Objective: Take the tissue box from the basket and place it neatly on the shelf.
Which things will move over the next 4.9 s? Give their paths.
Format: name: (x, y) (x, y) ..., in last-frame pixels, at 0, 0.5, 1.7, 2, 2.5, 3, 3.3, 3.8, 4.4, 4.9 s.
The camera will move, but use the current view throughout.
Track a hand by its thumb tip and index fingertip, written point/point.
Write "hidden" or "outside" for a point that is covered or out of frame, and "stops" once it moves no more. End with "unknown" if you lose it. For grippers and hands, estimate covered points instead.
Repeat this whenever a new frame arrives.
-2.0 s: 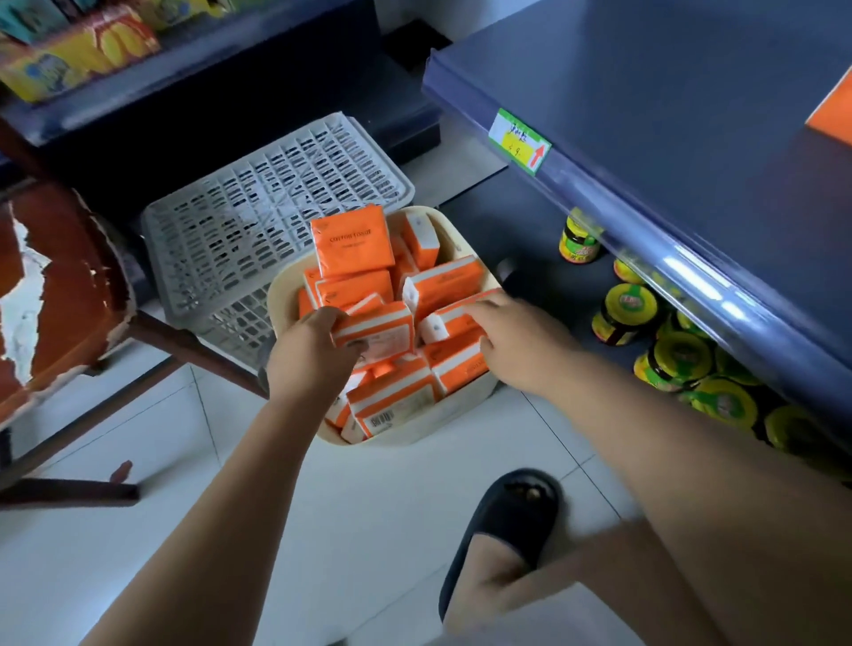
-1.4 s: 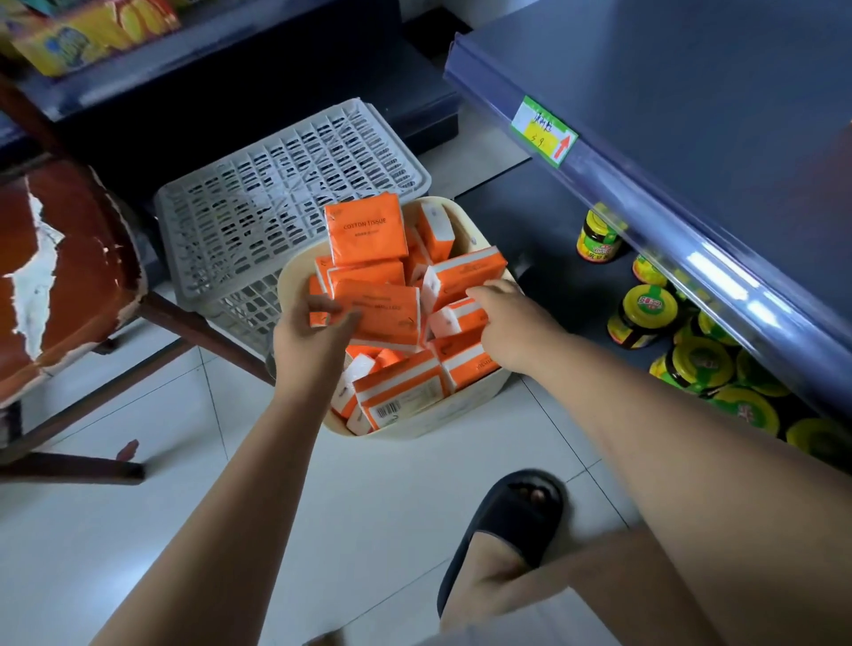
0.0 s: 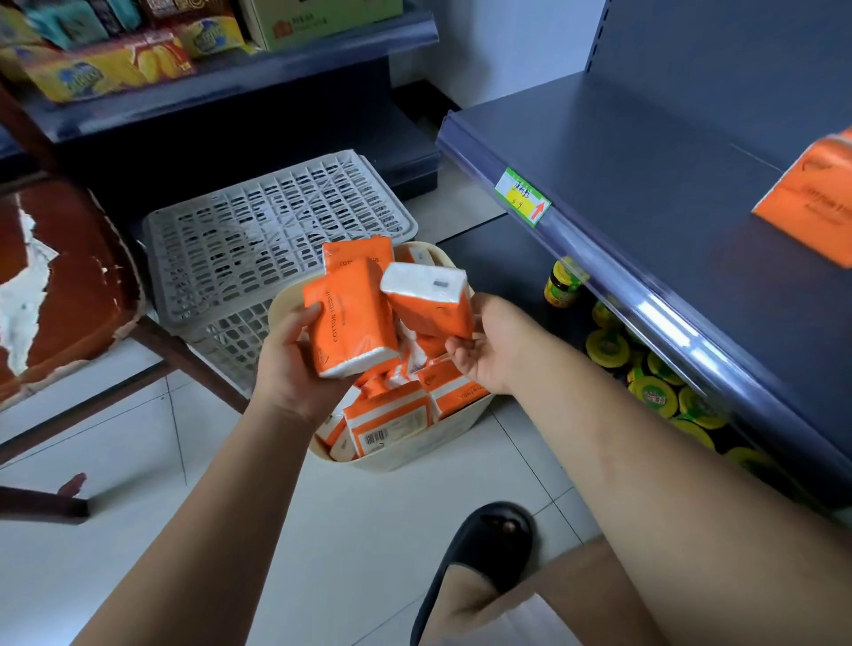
orange tissue pack: (350, 317) (370, 294) (378, 340) (381, 331) (423, 234) (843, 183) (845, 299) outside outside outside
orange tissue pack: (429, 298) (440, 282) (432, 329) (447, 312) (605, 244) outside outside outside outside outside
left hand: (327, 308)/(344, 304) (345, 276)/(353, 275) (368, 311)/(366, 311) (366, 294)/(366, 288) (413, 247)/(410, 201) outside outside outside outside outside
right hand: (462, 291)/(448, 324) (471, 328)/(433, 336) (407, 316)/(448, 286) (467, 311)/(463, 268) (621, 243)/(630, 202) outside outside outside outside outside

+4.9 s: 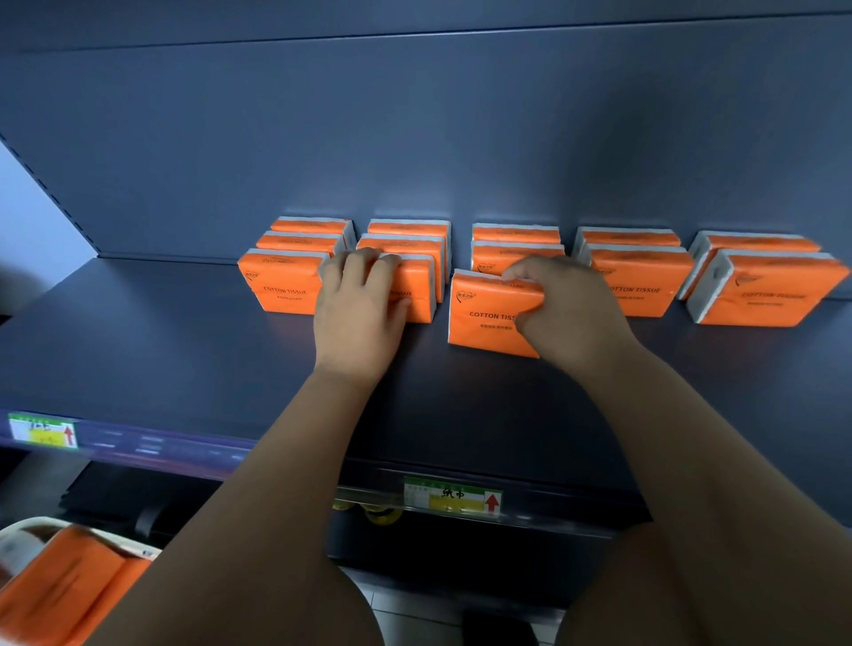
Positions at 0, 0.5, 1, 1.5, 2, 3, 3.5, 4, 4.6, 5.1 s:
orange tissue pack: (497, 314) (503, 311) (513, 296) (510, 297) (520, 298) stops
orange tissue pack: hidden hidden hidden hidden hidden outside outside outside (554, 299) (703, 341)
orange tissue pack: hidden hidden hidden hidden hidden outside outside (140, 427) (669, 297) (844, 288)
left hand: (395, 305)/(389, 264) (441, 300)/(445, 264) (468, 307)/(476, 275) (463, 294)/(463, 264) (138, 451)/(86, 394) outside outside (76, 389)/outside (528, 305)/(482, 251) (660, 330)/(640, 260)
right hand: (531, 316)/(506, 268) (542, 313)/(511, 269) (560, 300)/(530, 256) (517, 279)/(519, 261) (164, 387)/(200, 307) outside outside (219, 376)/(226, 360) (651, 298)/(647, 291) (811, 291)/(822, 284)

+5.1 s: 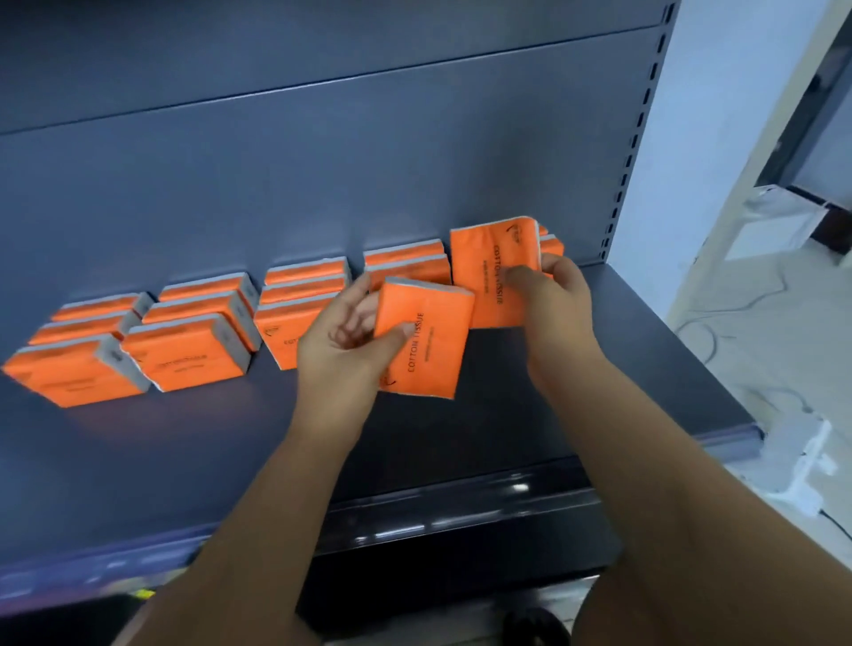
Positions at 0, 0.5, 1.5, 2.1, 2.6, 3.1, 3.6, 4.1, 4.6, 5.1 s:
orange tissue pack: (422, 338) (437, 322) (422, 308) (419, 309) (418, 307) (411, 303) stops
orange tissue pack: (495, 272) (519, 252) (523, 305) (512, 299) (516, 294) (527, 274) stops
left hand: (403, 334)/(373, 279) (441, 318)/(445, 272) (418, 313)/(431, 277) (418, 313)/(425, 277) (420, 320)/(411, 271) (100, 512)/(41, 449) outside outside outside outside
right hand: (505, 274)/(513, 267) (545, 260)/(546, 228) (558, 307)/(528, 267) (544, 297)/(521, 265) (540, 297)/(529, 253) (143, 450)/(164, 387) outside outside outside outside

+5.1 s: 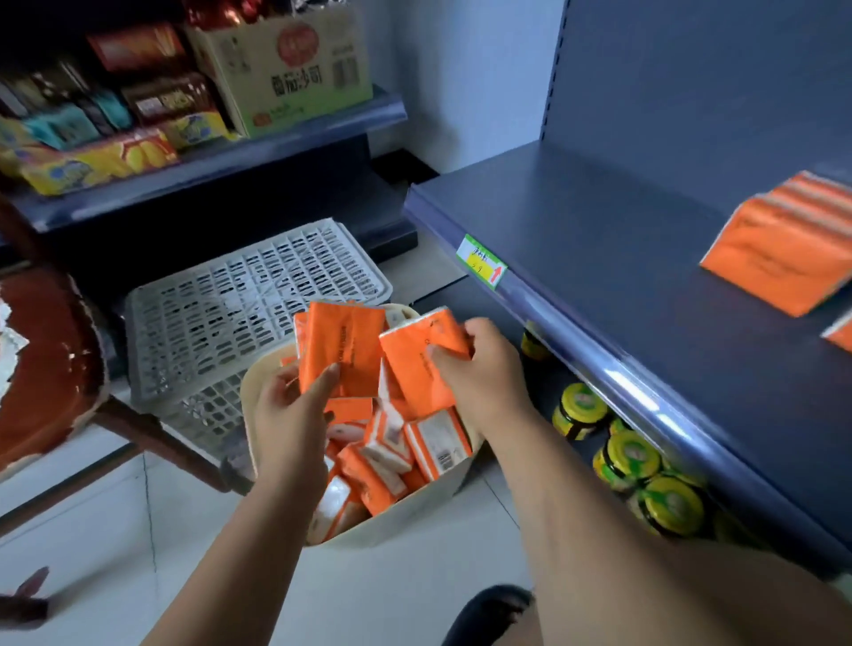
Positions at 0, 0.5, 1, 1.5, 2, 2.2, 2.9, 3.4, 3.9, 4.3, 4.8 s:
orange tissue pack: (342, 349) outside outside hidden outside outside outside outside outside outside outside
orange tissue pack: (427, 361) outside hidden hidden hidden hidden hidden hidden hidden hidden hidden
left hand: (334, 367)/(323, 367) outside outside outside outside outside outside outside outside outside outside
right hand: (433, 348)/(452, 347) outside unknown

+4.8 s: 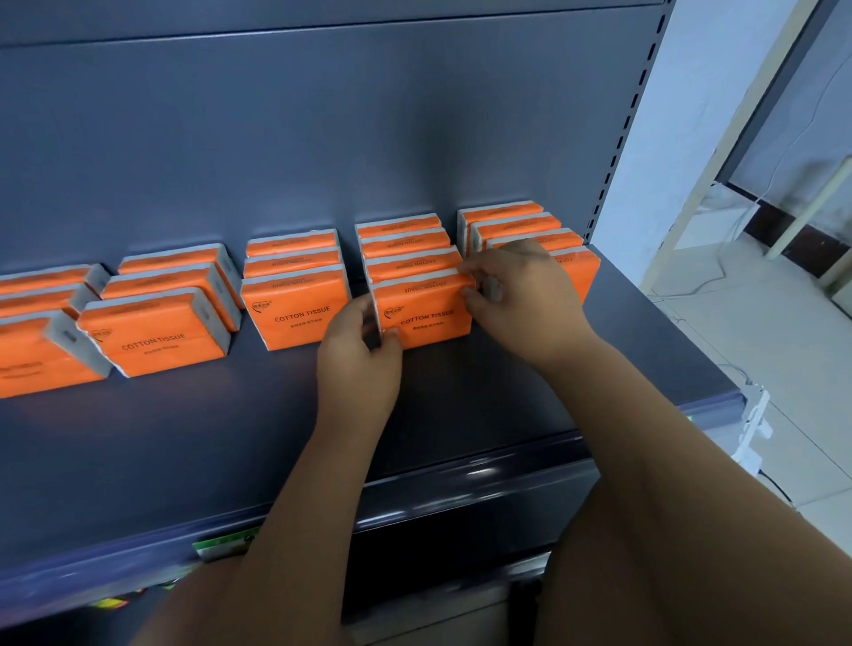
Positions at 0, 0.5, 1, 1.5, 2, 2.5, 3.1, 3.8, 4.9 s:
orange tissue pack: hidden hidden hidden outside outside outside outside outside (167, 329)
orange tissue pack: hidden hidden hidden outside outside outside outside outside (312, 300)
left hand: (392, 330)/(385, 294) (394, 317)/(384, 286) (320, 301)/(305, 267) outside outside outside outside outside (128, 371)/(78, 334)
right hand: (474, 290)/(466, 265) (471, 296)/(465, 266) (363, 313)/(365, 272) outside outside outside outside outside (334, 275)/(345, 258)

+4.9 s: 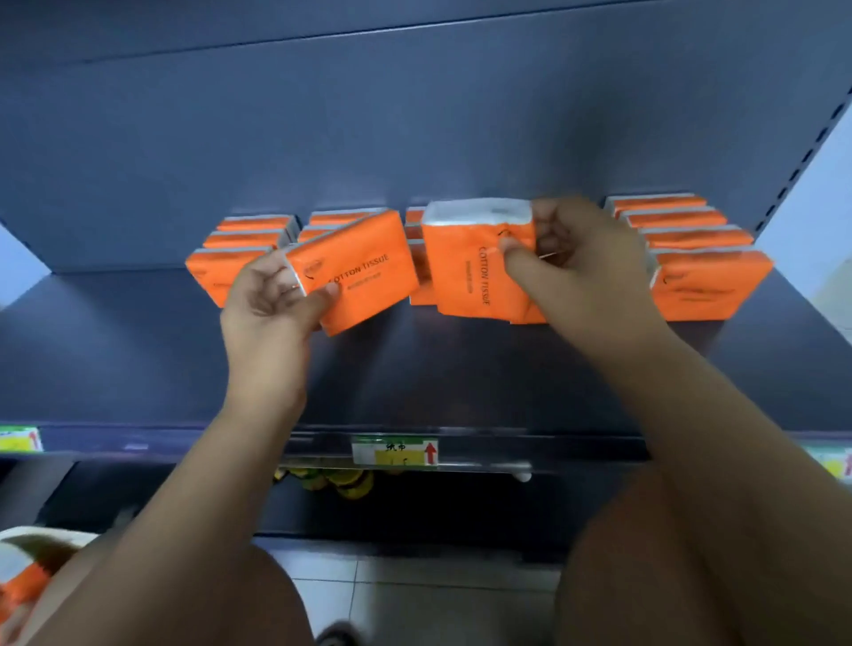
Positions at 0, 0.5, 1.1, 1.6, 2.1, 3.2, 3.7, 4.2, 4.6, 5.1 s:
orange tissue pack: (353, 270) (297, 249) (268, 263) (289, 276) (323, 298) (342, 296) (339, 294) (347, 288) stops
orange tissue pack: (479, 260) (439, 282) (443, 292) (446, 289) (440, 291) (449, 291) (449, 291) (449, 291) (449, 291) hidden
left hand: (331, 296)/(304, 262) (286, 265)/(245, 256) (236, 287)/(204, 262) (248, 293)/(226, 262) (274, 306)/(266, 266) (284, 292)/(292, 289) (292, 292)/(291, 283) (244, 310)/(230, 277) outside outside
right hand: (506, 239)/(515, 225) (440, 271)/(447, 236) (441, 296)/(423, 260) (445, 291)/(432, 255) (409, 298)/(402, 257) (343, 338)/(331, 295) (342, 332)/(333, 292) (312, 347)/(332, 328) outside outside

